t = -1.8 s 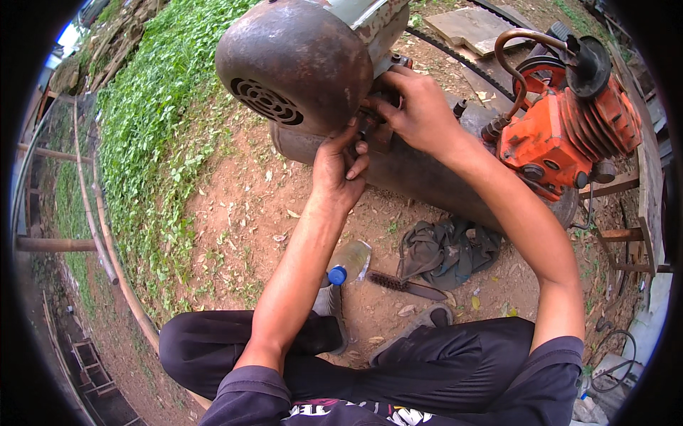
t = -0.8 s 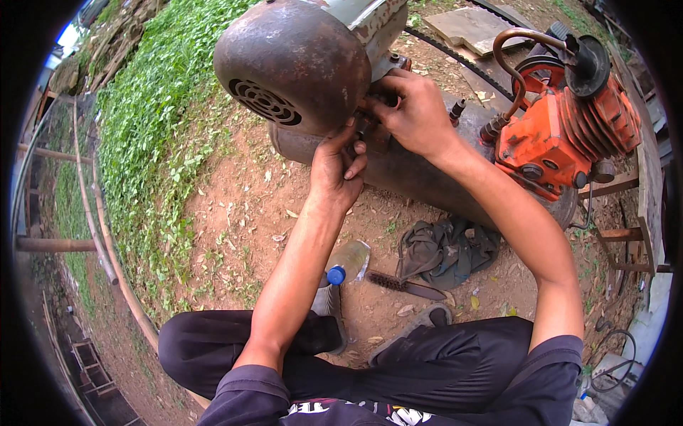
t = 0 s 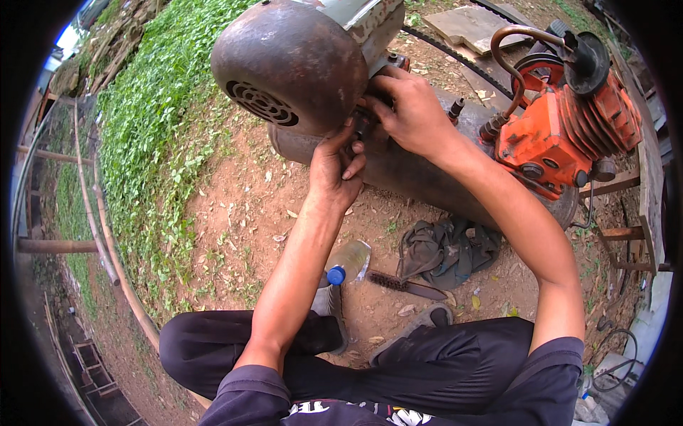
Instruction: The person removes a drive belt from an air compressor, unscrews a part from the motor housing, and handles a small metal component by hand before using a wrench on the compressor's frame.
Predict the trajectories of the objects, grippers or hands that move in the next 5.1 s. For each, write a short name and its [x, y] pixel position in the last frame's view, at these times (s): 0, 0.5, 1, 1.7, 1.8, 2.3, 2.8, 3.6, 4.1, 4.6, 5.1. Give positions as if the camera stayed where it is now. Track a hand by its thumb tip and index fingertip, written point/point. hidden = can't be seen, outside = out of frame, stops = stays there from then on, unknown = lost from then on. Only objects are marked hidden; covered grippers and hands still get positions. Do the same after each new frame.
left hand: [348, 122]/[348, 115] [349, 122]/[349, 116] [348, 123]/[349, 116] [346, 122]/[347, 116] [340, 125]/[345, 122] [340, 126]/[346, 120] [332, 134]/[345, 124] [158, 175]/[182, 166] [97, 115]/[113, 114] [132, 18]/[144, 19] outside
right hand: [370, 100]/[365, 88] [373, 102]/[367, 87] [375, 102]/[368, 93] [397, 86]/[391, 74] [397, 86]/[393, 76] [392, 89]/[388, 82] [397, 87]/[393, 85] [300, 159]/[298, 222] [133, 124]/[138, 155] [146, 39]/[147, 55] outside

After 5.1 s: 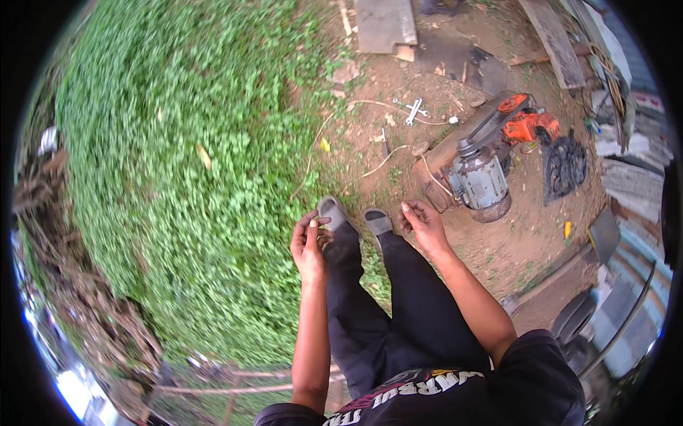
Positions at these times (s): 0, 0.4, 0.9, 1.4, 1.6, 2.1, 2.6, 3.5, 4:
left hand: [315, 221]/[315, 212] [320, 97]/[325, 100] [427, 29]/[426, 35] [475, 17]/[474, 22] [503, 36]/[500, 41] [500, 34]/[496, 37] [487, 46]/[483, 47] [459, 83]/[455, 84] [452, 100]/[455, 110]
right hand: [406, 205]/[402, 209] [423, 135]/[420, 141] [432, 60]/[425, 62] [476, 45]/[469, 46] [485, 74]/[476, 74] [476, 61]/[469, 59] [440, 59]/[435, 65] [401, 90]/[400, 93] [406, 109]/[414, 111]

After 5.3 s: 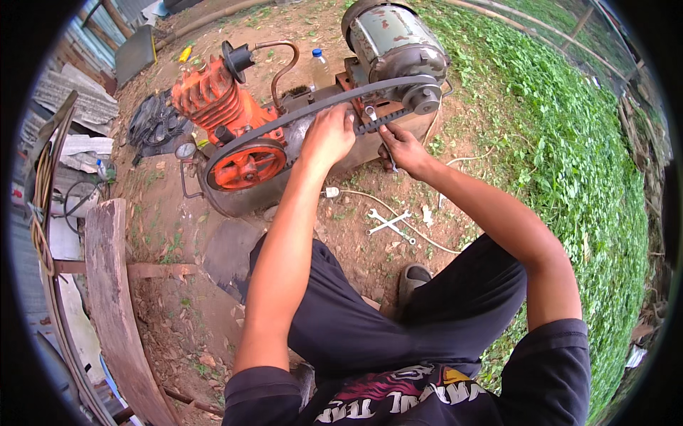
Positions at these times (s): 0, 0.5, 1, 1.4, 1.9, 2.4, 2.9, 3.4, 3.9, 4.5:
silver open-end wrench: [382, 136] [376, 127] [373, 127] [380, 123] [379, 124] [381, 127] [376, 125] [389, 118] [349, 122] [376, 124]
left hand: [352, 117]/[348, 109] [359, 104]/[358, 97] [355, 103]/[352, 99] [356, 102]/[355, 97] [359, 104]/[357, 99] [362, 96]/[359, 95] [356, 92]/[357, 93] [348, 93]/[355, 93] [351, 93]/[351, 90] [354, 92]/[358, 90]
right hand: [381, 130]/[374, 135] [376, 123]/[366, 123] [377, 123]/[374, 123] [384, 122]/[386, 117] [381, 121]/[377, 127] [386, 124]/[381, 125] [380, 136]/[378, 135] [401, 124]/[398, 127] [335, 145]/[332, 155] [382, 139]/[378, 139]

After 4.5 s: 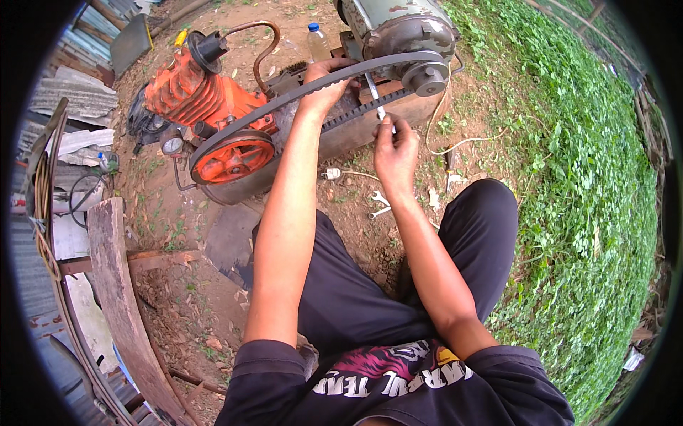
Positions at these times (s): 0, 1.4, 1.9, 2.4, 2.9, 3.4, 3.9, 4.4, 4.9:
silver open-end wrench: [379, 104] [373, 104] [389, 133] [391, 105] [391, 105] [392, 99] [396, 98] [394, 101] [393, 145]
left hand: [354, 69]/[359, 67] [355, 70]/[357, 68] [354, 63]/[344, 67] [358, 73]/[350, 74] [356, 74]/[347, 71] [351, 79]/[346, 73] [355, 79]/[347, 67] [363, 72]/[357, 66] [353, 73]/[351, 69]
right hand: [385, 121]/[381, 121] [378, 118]/[371, 117] [380, 144]/[376, 153] [396, 90]/[377, 84] [385, 86]/[379, 79] [388, 85]/[379, 78] [395, 82]/[382, 76] [397, 85]/[382, 78] [398, 147]/[388, 156]

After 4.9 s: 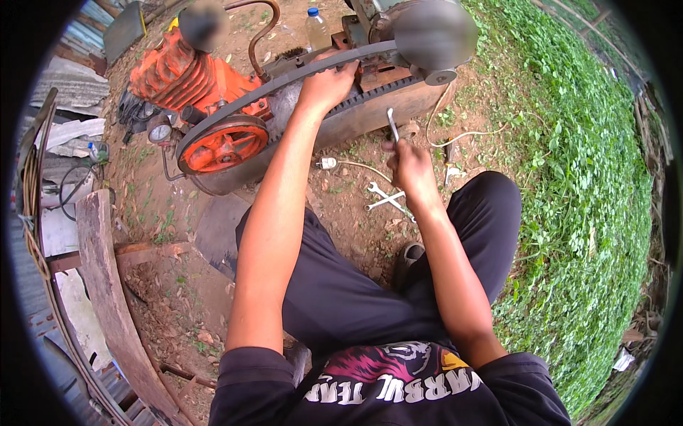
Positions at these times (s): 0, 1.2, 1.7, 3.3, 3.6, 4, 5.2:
silver open-end wrench: [396, 135] [389, 85] [387, 83] [389, 88] [386, 91] [395, 87] [375, 90]
right hand: [401, 138]/[390, 147] [394, 90]/[392, 99] [389, 88]/[386, 96] [390, 91]/[389, 93] [388, 95]/[382, 96] [400, 92]/[399, 93] [375, 97]/[366, 99]

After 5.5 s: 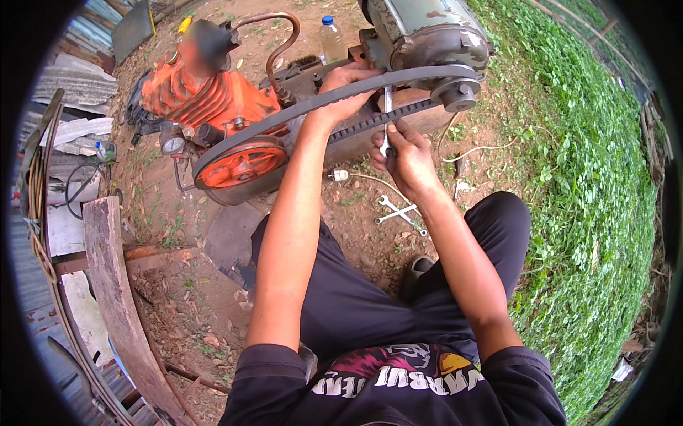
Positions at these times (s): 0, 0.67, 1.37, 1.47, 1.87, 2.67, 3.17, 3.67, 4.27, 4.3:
silver open-end wrench: [387, 117] [410, 103] [383, 107] [371, 107] [381, 112] [396, 110] [406, 104] [398, 107] [369, 104] [370, 103]
right hand: [391, 123]/[379, 119] [418, 109]/[415, 119] [379, 112]/[370, 113] [369, 109]/[359, 113] [384, 115]/[370, 121] [401, 120]/[390, 123] [414, 110]/[404, 113] [401, 110]/[394, 122] [367, 107]/[356, 103] [368, 108]/[357, 105]

